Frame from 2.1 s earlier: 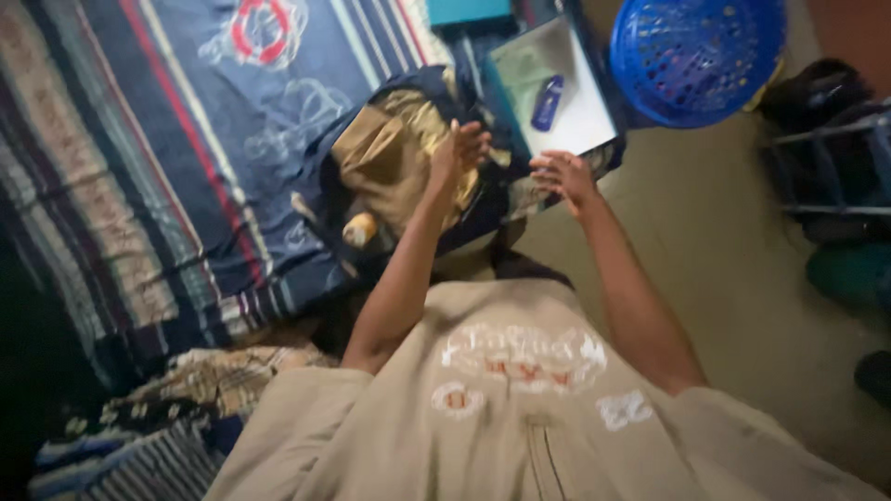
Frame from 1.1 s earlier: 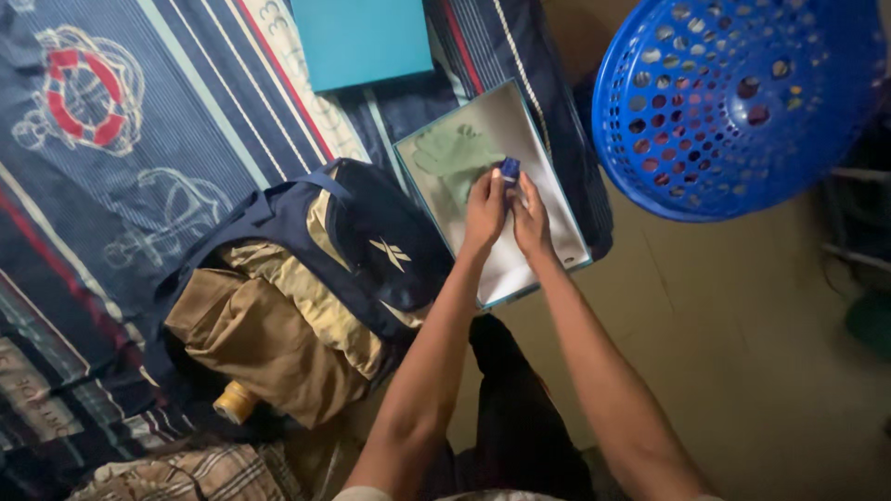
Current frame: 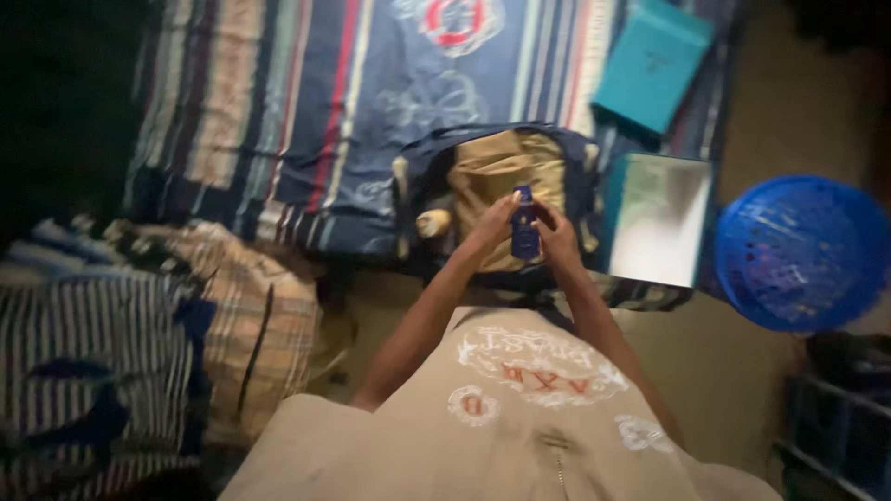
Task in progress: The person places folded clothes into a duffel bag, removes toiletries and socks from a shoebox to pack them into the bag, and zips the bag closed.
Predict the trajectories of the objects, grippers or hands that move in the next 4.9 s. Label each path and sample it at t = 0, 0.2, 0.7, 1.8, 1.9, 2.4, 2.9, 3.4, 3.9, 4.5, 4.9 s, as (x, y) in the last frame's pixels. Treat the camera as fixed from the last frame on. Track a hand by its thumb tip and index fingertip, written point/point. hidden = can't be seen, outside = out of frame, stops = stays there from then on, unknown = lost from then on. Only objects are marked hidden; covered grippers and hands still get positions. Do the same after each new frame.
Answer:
small blue bottle: (525, 224) (487, 217) (488, 192) stops
mint green gloves: (643, 195) (643, 195) (643, 195) (643, 195) (643, 195) (643, 195) (681, 173) (695, 191) (690, 190) (549, 202) (512, 223)
left hand: (518, 196)/(527, 199) (462, 194)/(475, 201) (415, 190)/(428, 197) (622, 219)/(628, 230) (655, 218)/(657, 229) (738, 175)/(730, 186) (730, 161)/(703, 163) (726, 172)/(719, 181) (701, 184)/(706, 189) (540, 202)/(548, 196) (491, 202)/(501, 201)
right hand: (535, 222)/(533, 201) (487, 215)/(483, 191) (484, 211)/(489, 195) (684, 279)/(681, 268) (709, 285)/(705, 273) (760, 231)/(757, 221) (716, 185)/(741, 164) (715, 204)/(729, 180) (708, 223)/(719, 195) (574, 228)/(568, 205) (559, 218)/(555, 205)

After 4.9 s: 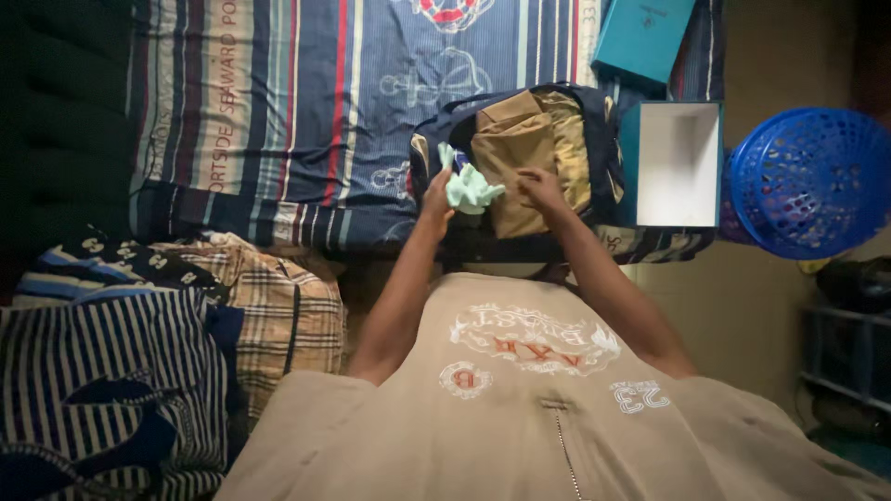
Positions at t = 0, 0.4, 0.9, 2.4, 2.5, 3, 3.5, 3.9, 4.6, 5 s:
mint green gloves: (469, 186) (414, 155) stops
teal shoebox lid: (645, 31) (645, 31) (645, 31) (629, 7) (623, 11) (612, 12) (610, 19) (616, 16) (671, 42) (664, 138)
left hand: (446, 167)/(457, 166) (422, 190)/(437, 188) (447, 167)/(459, 163) (609, 16)/(593, 7) (602, 12)/outside (584, 7)/outside (581, 19)/(569, 5) (598, 9)/outside (681, 42)/(635, 24) (670, 141)/(627, 114)
right hand: (513, 176)/(509, 165) (559, 194)/(552, 189) (582, 184)/(574, 180) (648, 32)/(661, 25) (637, 29)/(662, 18) (625, 23)/(654, 2) (627, 25)/outside (631, 27)/outside (715, 38)/(738, 26) (702, 141)/(735, 121)

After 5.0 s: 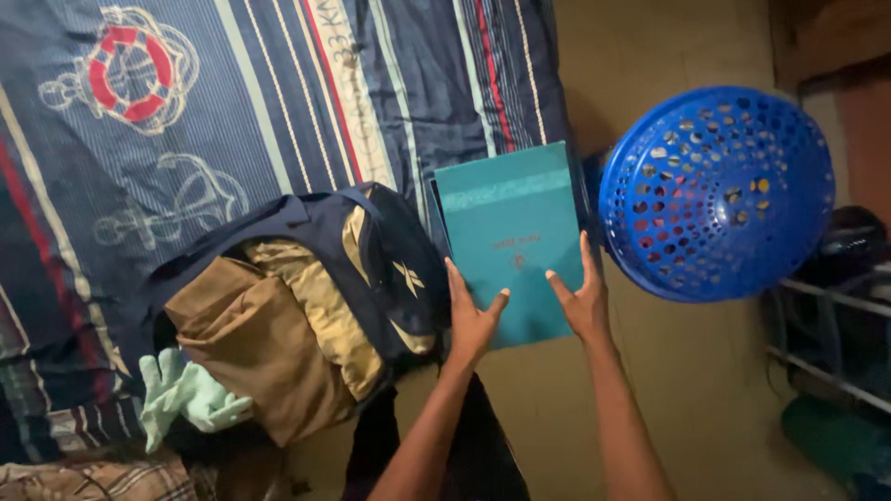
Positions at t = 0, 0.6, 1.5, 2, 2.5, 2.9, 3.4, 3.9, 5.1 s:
mint green gloves: (188, 397) (188, 397) (188, 397) (188, 397) (188, 397) (188, 397) (173, 392) (205, 363) (255, 374)
navy duffel bag: (290, 317) (290, 317) (290, 317) (290, 317) (261, 341) (219, 362) (215, 357) (188, 373) (312, 320)
left hand: (507, 290)/(446, 256) (503, 280)/(450, 259) (422, 403)/(430, 382) (283, 441)/(276, 428) (260, 485)/(274, 493) (214, 493)/outside (191, 455)/(186, 458) (145, 452)/(98, 453) (297, 478)/(307, 473)
right hand: (550, 273)/(586, 231) (548, 270)/(587, 218) (477, 338)/(481, 311) (399, 394)/(407, 366) (391, 431)/(407, 418) (354, 440)/(382, 422) (150, 450)/(120, 448) (182, 432)/(175, 420) (416, 415)/(429, 404)

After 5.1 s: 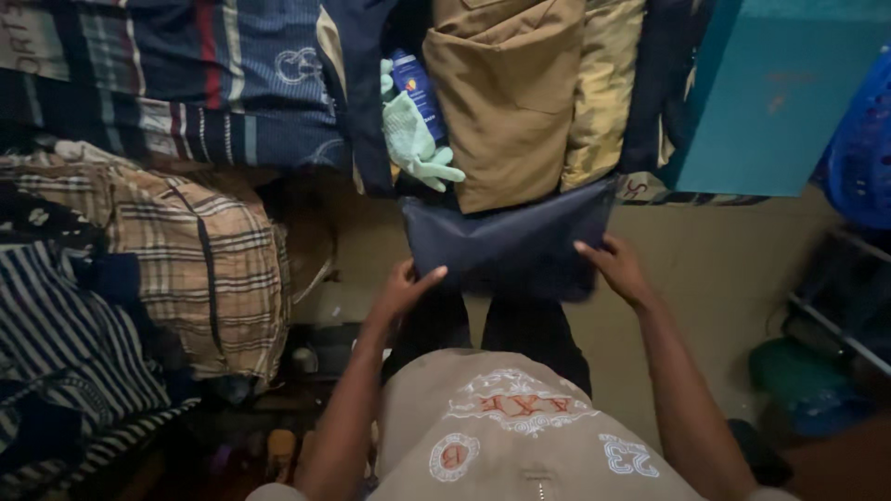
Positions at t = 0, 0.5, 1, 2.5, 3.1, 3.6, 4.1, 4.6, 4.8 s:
navy duffel bag: (501, 104) (509, 103) (497, 108) (475, 86) (497, 66) (498, 33) (522, 38) (545, 37) (546, 40)
left hand: (438, 267)/(435, 268) (323, 81)/(372, 76) (388, 218)/(381, 212) (377, 192)/(373, 188) (368, 52)/(354, 50) (363, 58)/(349, 59) outside outside outside
right hand: (583, 247)/(591, 243) (675, 66)/(634, 68) (449, 220)/(448, 213) (360, 101)/(368, 110) (361, 12)/(372, 3) outside outside (664, 82)/(657, 89) (629, 163)/(628, 172)

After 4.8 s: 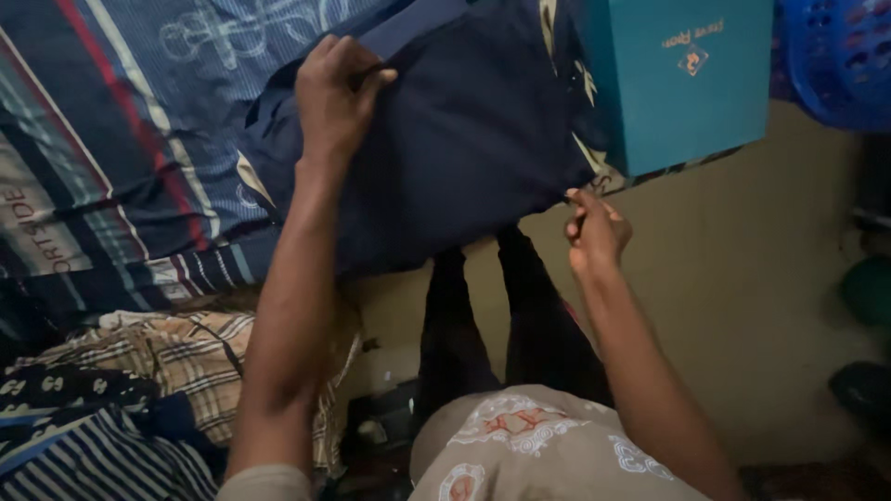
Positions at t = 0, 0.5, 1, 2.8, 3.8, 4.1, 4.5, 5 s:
navy duffel bag: (425, 139) (441, 138) (415, 168) (353, 165) (346, 161) (345, 164) (339, 166) (334, 167)
left hand: (391, 71)/(366, 65) (392, 109)/(384, 96) (504, 311)/(488, 259) (306, 146)/(308, 139) (347, 183)/(332, 168) (358, 211)/(358, 197) (368, 220)/(368, 207) (359, 233)/(336, 209)
right hand: (580, 185)/(582, 194) (550, 215)/(558, 191) (564, 234)/(557, 243) (405, 191)/(401, 194) (374, 192)/(385, 182) (386, 188)/(387, 181) (383, 188)/(386, 186) (396, 206)/(407, 204)

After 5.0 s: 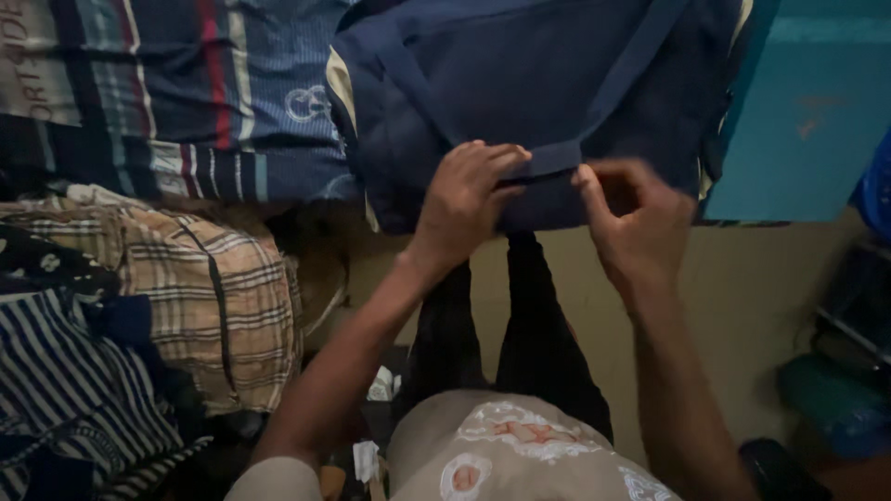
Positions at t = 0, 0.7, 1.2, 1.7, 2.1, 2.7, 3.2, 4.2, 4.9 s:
navy duffel bag: (536, 104) (542, 122) (560, 251) (529, 234) (533, 173) (521, 172) (533, 227) (527, 340) (527, 340)
left hand: (520, 182)/(518, 149) (522, 214)/(539, 167) (514, 309)/(554, 273) (366, 285)/(363, 273) (363, 172)/(343, 179) (331, 136)/(338, 156) (293, 167)/(293, 189) (143, 325)/(199, 249) (210, 296)/(254, 228)
right hand: (575, 167)/(577, 169) (568, 206)/(566, 175) (642, 292)/(652, 248) (741, 283)/(760, 257) (685, 197)/(690, 205) (691, 157)/(686, 175) (854, 183)/(816, 217) outside/(871, 240) outside/(841, 242)

